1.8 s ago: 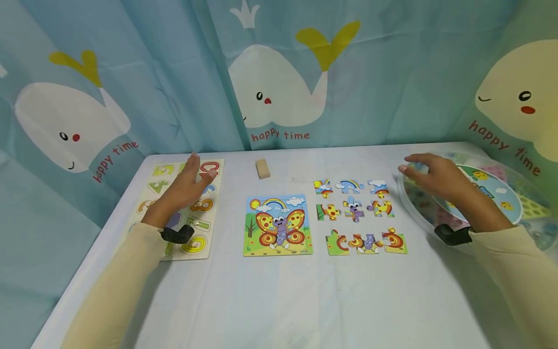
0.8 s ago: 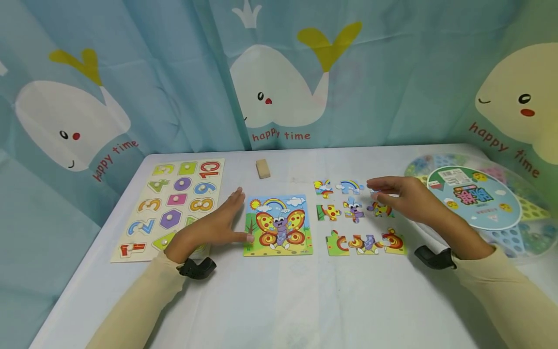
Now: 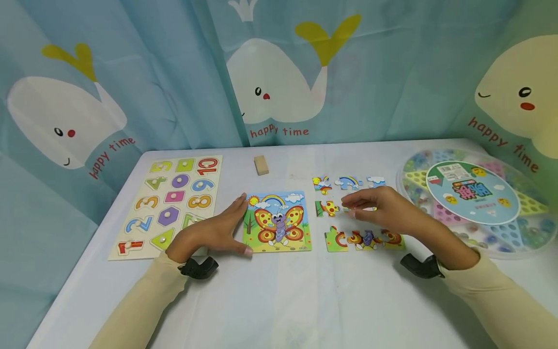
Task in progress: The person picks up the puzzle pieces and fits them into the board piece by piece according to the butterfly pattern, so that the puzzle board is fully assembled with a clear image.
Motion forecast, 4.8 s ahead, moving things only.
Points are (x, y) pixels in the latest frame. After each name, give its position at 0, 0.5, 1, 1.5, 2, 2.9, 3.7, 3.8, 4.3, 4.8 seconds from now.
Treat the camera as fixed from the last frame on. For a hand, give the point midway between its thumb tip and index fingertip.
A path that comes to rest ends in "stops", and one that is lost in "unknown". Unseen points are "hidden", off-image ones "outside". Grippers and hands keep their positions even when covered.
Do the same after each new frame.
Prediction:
green jigsaw corner piece with grass and wing: (337, 240) (337, 240) (335, 241) (336, 243) (335, 242) (337, 242) (333, 238) (332, 236) (315, 230) (295, 229)
right hand: (357, 211) (345, 228) (342, 235) (341, 237) (342, 237) (345, 239) (342, 227) (340, 226) (326, 218) (304, 218)

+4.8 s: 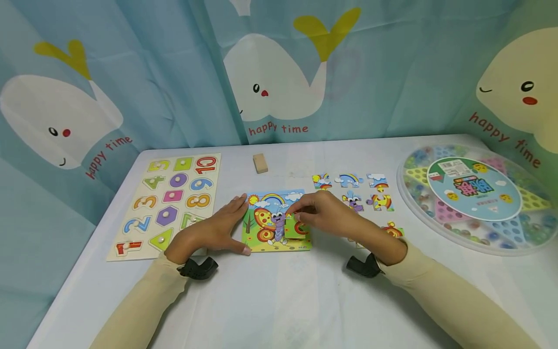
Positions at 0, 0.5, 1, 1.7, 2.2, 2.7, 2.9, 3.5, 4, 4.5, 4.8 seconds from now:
green jigsaw corner piece with grass and wing: (296, 228) (278, 232) (265, 232) (258, 236) stops
right hand: (304, 217) (286, 220) (273, 222) (266, 225) (265, 225) (266, 226) (265, 227) (287, 213) (313, 208) (340, 214) (352, 215)

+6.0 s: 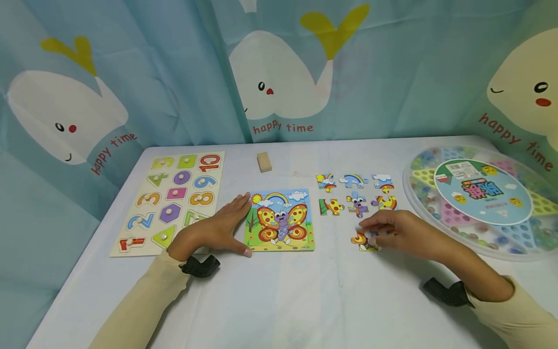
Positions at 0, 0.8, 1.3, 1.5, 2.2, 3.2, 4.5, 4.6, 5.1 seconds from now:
jigsaw piece with purple butterfly body: (368, 240) (368, 239) (368, 239) (368, 240) (365, 238) (342, 230) (295, 230) (292, 230) (283, 232)
right hand: (376, 235) (370, 240) (373, 240) (374, 237) (372, 230) (350, 221) (303, 223) (300, 223) (289, 224)

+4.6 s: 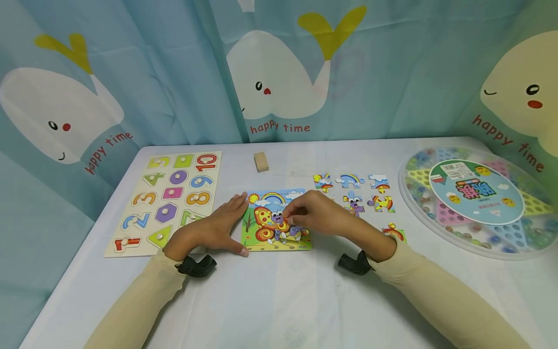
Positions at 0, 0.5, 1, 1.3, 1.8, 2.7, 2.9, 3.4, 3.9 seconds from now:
jigsaw piece with purple butterfly body: (289, 230) (280, 232) stops
right hand: (297, 223) (286, 224) (279, 228) (277, 228) (278, 231) (281, 235) (281, 235) (283, 228) (306, 215)

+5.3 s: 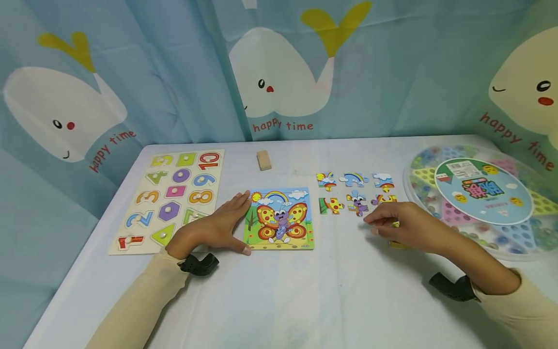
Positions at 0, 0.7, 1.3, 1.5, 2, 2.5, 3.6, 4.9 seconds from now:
jigsaw corner piece with orange wing: (398, 239) (398, 239) (398, 236) (398, 235) (399, 234) (399, 237) (387, 230) (339, 229)
right hand: (380, 228) (405, 229) (403, 234) (403, 235) (404, 234) (406, 235) (399, 220) (350, 220)

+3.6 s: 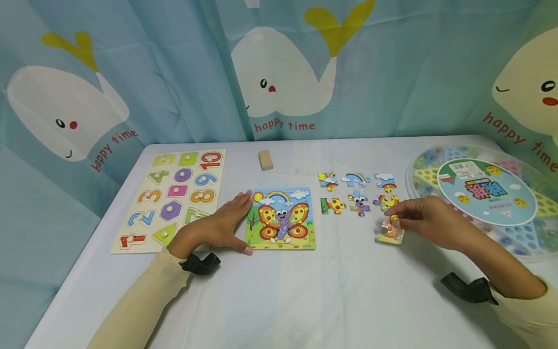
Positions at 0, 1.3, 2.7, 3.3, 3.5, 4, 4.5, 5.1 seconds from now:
jigsaw corner piece with orange wing: (390, 231) (341, 230) (299, 229) stops
right hand: (401, 221) (352, 220) (311, 219) (307, 221) (307, 221) (305, 223) (306, 219) (322, 209)

